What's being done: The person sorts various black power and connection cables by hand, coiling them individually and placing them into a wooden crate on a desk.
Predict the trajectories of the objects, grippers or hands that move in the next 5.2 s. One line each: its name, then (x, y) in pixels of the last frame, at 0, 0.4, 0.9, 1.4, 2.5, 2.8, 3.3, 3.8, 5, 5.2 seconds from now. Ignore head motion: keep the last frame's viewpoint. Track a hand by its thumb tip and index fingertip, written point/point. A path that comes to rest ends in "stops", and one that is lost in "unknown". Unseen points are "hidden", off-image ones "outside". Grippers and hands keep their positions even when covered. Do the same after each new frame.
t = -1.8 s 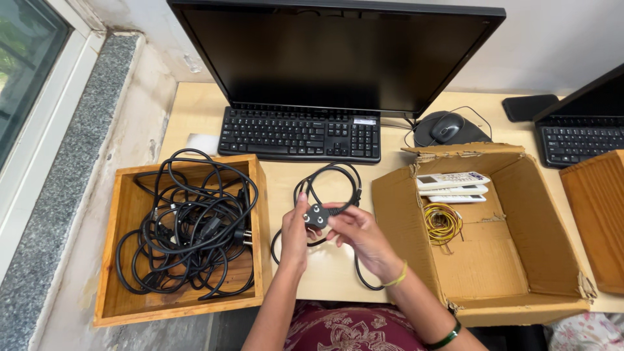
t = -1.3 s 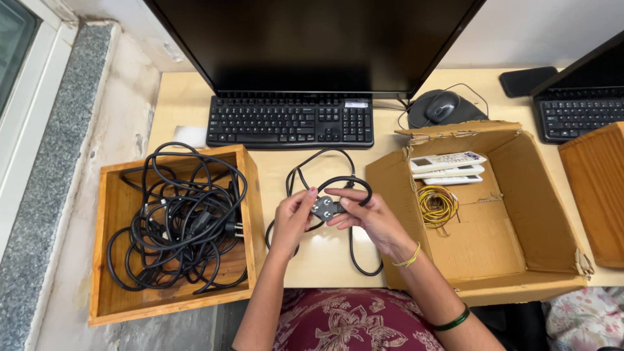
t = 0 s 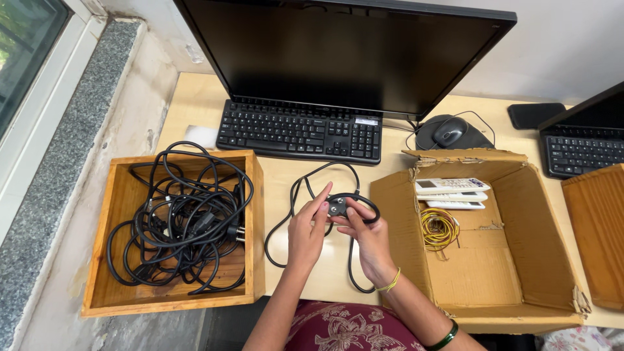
black power cable with three-pin plug: (337, 208) (338, 209) (344, 227) (348, 231) (349, 207) (346, 202) (339, 206) (341, 210) (351, 197) (351, 197)
left hand: (327, 203)/(330, 182) (328, 206)/(315, 181) (339, 224)/(348, 210) (350, 225)/(347, 202) (348, 216)/(345, 221) (336, 208)/(346, 218) (331, 188)/(325, 205) (330, 179)/(332, 201) (332, 153)/(339, 172) (333, 150)/(337, 172)
right hand: (351, 210)/(344, 199) (347, 214)/(344, 199) (360, 225)/(349, 198) (362, 220)/(343, 212) (381, 191)/(375, 182) (381, 198)/(375, 186) (355, 210)/(347, 188) (354, 184)/(345, 196) (397, 162)/(373, 168) (379, 168)/(360, 173)

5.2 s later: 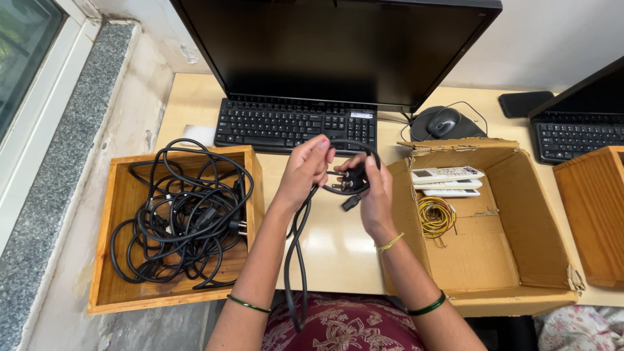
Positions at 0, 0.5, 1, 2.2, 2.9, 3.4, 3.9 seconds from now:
black power cable with three-pin plug: (345, 185) (354, 200) (345, 188) (437, 139) (340, 202) (356, 193) (343, 192)
left hand: (326, 140)/(331, 162) (349, 149)/(346, 171) (320, 180)/(340, 158) (309, 217)/(309, 216) (329, 177)/(329, 177) (349, 195)/(352, 198) (329, 193)/(339, 186)
right hand: (371, 156)/(354, 163) (384, 159)/(365, 173) (397, 160)/(379, 172) outside (369, 167)/(361, 184) (405, 163)/(387, 180) (377, 178)/(360, 179)

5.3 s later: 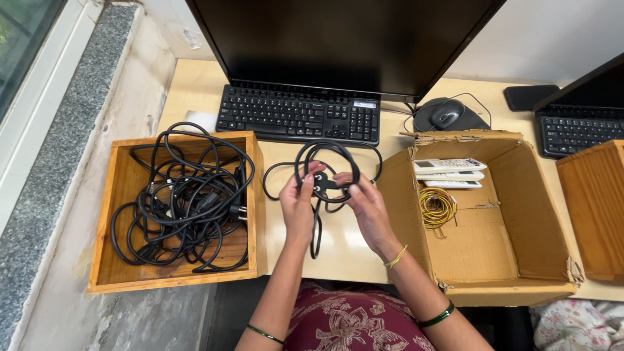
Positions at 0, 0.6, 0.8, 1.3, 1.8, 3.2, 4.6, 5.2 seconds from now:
black power cable with three-pin plug: (324, 181) (334, 187) (334, 185) (321, 162) (327, 174) (320, 182) (375, 183) (361, 160)
left hand: (310, 174)/(318, 163) (321, 179)/(321, 168) (310, 180)/(319, 171) (291, 147)/(301, 146) (309, 156)/(315, 160) (291, 184)/(300, 192) (361, 158)/(346, 178) (355, 169)/(360, 158)
right hand: (352, 185)/(339, 182) (365, 174)/(344, 181) (366, 175)/(343, 183) (319, 211)/(315, 190) (333, 196)/(333, 172) (354, 229)/(356, 198) (395, 157)/(395, 171) (408, 145)/(391, 156)

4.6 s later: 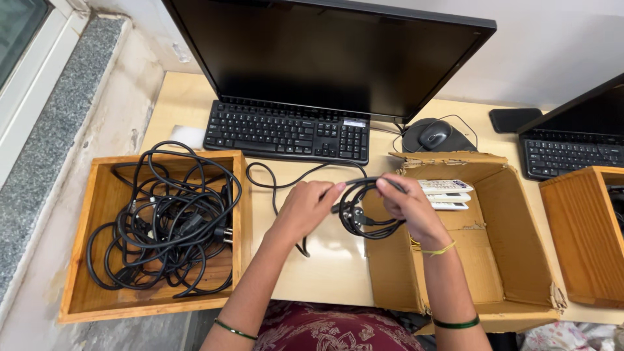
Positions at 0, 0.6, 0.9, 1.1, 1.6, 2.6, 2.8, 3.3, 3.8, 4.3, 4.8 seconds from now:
black power cable with three-pin plug: (359, 209) (345, 184) (334, 193) (337, 204) (341, 225) (345, 218) (356, 214) (375, 205) (354, 194) (346, 197) (332, 204)
left hand: (344, 184)/(330, 203) (339, 194)/(344, 181) (308, 192)/(330, 188) (320, 195)/(332, 201) (350, 214)/(343, 227) (348, 202)/(346, 216) (347, 212)/(352, 217) (355, 230)/(358, 228) (333, 162)/(340, 173) (334, 168)/(329, 179) (320, 177)/(322, 184)
right hand: (379, 181)/(379, 195) (392, 170)/(375, 180) (365, 191)/(357, 201) (360, 218)/(364, 194) (341, 226)/(326, 194) (358, 201)/(357, 212) (376, 194)/(370, 205) (405, 177)/(390, 185) (391, 180)/(369, 178) (338, 221)/(327, 190) (341, 215)/(338, 191)

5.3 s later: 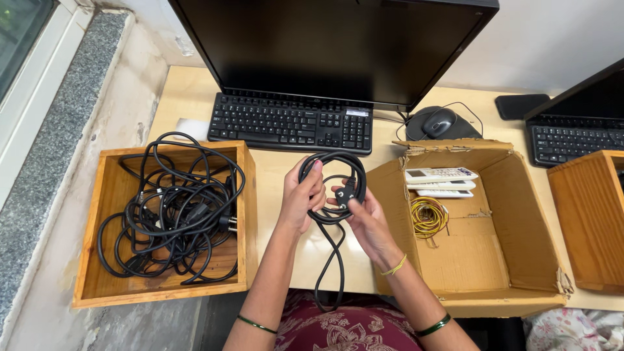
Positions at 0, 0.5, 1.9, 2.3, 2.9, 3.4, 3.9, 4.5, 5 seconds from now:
black power cable with three-pin plug: (335, 193) (333, 194) (336, 195) (333, 194) (330, 186) (309, 177) (283, 171) (278, 170) (310, 210)
left hand: (318, 161)/(317, 176) (316, 162)/(317, 176) (313, 166)/(317, 179) (303, 163)/(312, 182) (296, 152)/(306, 173) (264, 146)/(278, 169) (228, 161)/(251, 173) (219, 168)/(243, 155) (274, 188)/(295, 194)
right hand: (351, 199)/(343, 182) (347, 197)/(340, 178) (348, 193)/(337, 187) (345, 192)/(334, 186) (361, 190)/(339, 179) (341, 235)/(340, 235) (358, 209)/(370, 207) (367, 184)/(355, 170) (335, 183)/(332, 164)

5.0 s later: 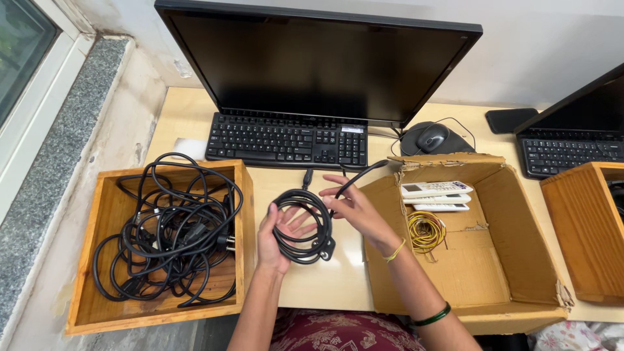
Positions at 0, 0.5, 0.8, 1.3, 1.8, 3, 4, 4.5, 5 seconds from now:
black power cable with three-pin plug: (306, 224) (303, 209) (319, 222) (336, 235) (361, 228) (333, 177) (295, 208) (330, 233) (339, 227)
left hand: (270, 203)/(291, 209) (264, 193)/(279, 198) (286, 201)/(296, 216) (299, 203)/(301, 199) (324, 205)/(321, 211) (301, 167)/(315, 175) (261, 201)/(277, 207) (306, 221)/(315, 234) (331, 221)/(302, 204)
right hand: (329, 197)/(326, 178) (337, 208)/(327, 198) (331, 218)/(324, 213) (338, 225)/(335, 226) (363, 216)/(365, 217) (342, 192)/(345, 181) (353, 209)/(353, 191) (329, 211)/(337, 187) (335, 212)/(331, 203)

